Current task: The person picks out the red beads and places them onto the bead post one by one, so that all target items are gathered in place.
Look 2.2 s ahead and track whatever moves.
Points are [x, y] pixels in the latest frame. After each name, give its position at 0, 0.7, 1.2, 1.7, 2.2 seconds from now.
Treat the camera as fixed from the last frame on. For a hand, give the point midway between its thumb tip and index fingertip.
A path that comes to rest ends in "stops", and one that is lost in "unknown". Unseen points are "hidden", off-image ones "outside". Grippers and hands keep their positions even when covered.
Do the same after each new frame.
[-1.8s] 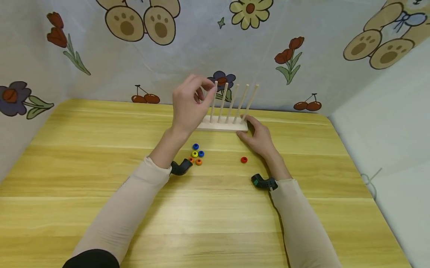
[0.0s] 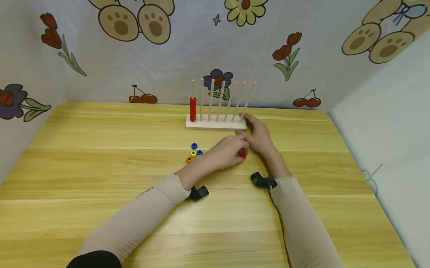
red bead: [243, 157] [243, 144] [222, 98] [193, 77] [193, 82]
left hand: [248, 159] [247, 146] [229, 99] [200, 76] [198, 79]

